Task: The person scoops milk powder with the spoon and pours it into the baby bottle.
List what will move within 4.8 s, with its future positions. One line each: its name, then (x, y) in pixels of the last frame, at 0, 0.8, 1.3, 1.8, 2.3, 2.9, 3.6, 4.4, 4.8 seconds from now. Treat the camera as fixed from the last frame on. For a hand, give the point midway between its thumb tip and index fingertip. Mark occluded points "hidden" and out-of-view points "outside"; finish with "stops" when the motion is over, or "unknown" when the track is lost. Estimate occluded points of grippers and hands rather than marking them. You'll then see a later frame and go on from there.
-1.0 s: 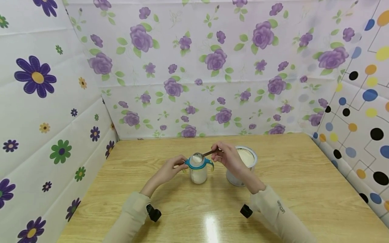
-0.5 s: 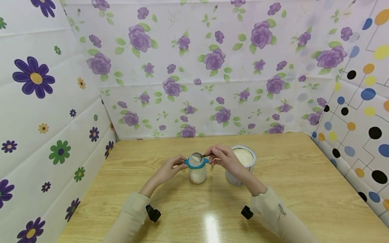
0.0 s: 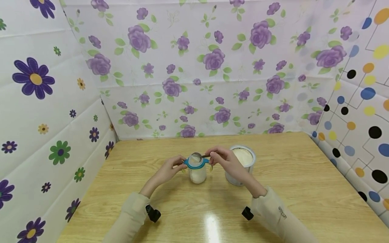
dark brown spoon: (205, 156) (205, 157) (205, 158) (206, 159) (208, 156) (213, 150) (219, 149) (227, 146) (229, 148)
right hand: (206, 153) (206, 154) (208, 158) (208, 162) (213, 154) (223, 142) (229, 141) (238, 137) (239, 137)

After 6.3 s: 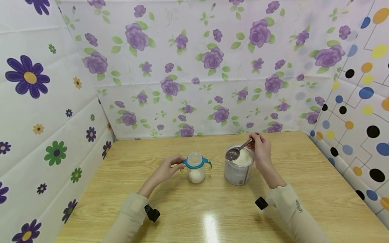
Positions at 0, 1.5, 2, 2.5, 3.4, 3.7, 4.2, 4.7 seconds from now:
right hand: (247, 134) (240, 140) (240, 140) (251, 137) (253, 139) (253, 137) (250, 138) (247, 137)

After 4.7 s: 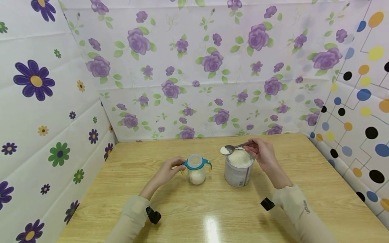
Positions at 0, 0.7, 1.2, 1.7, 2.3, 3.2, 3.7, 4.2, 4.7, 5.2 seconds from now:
dark brown spoon: (238, 146) (233, 147) (231, 146) (228, 147) (224, 147) (218, 149) (215, 149) (209, 150) (206, 152) (204, 155)
right hand: (246, 139) (242, 139) (240, 138) (237, 139) (233, 139) (227, 141) (224, 141) (219, 140) (212, 142) (205, 150)

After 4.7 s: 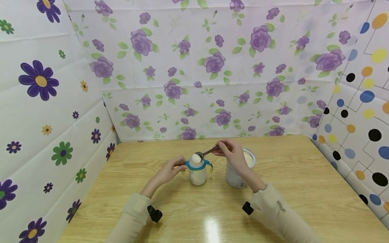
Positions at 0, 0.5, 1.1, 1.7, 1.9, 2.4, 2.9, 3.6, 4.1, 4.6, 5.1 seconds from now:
dark brown spoon: (207, 153) (205, 156) (200, 164) (204, 160) (205, 158) (207, 155) (211, 152) (217, 152) (221, 151) (225, 150) (229, 149)
right hand: (214, 143) (207, 151) (198, 173) (204, 158) (207, 155) (212, 148) (217, 144) (224, 141) (228, 139) (232, 138) (236, 136)

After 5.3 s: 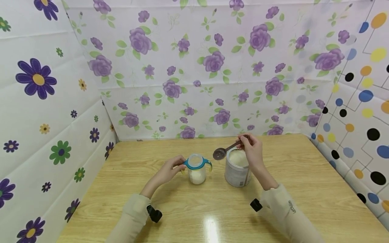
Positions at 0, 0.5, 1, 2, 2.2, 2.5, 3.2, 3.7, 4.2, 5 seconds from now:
dark brown spoon: (229, 148) (231, 148) (235, 145) (244, 144) (245, 143) (245, 145) (248, 148) (249, 153) (244, 156) (245, 152)
right hand: (236, 136) (239, 135) (243, 133) (244, 132) (244, 133) (247, 133) (247, 137) (243, 139) (241, 142) (251, 138)

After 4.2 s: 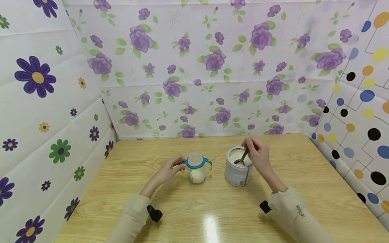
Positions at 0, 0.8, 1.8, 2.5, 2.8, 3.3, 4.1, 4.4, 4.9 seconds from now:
dark brown spoon: (244, 155) (246, 152) (247, 148) (247, 146) (245, 145) (244, 144) (240, 143) (238, 144) (235, 145)
right hand: (241, 141) (252, 138) (257, 137) (258, 137) (256, 137) (254, 135) (251, 135) (249, 135) (245, 136)

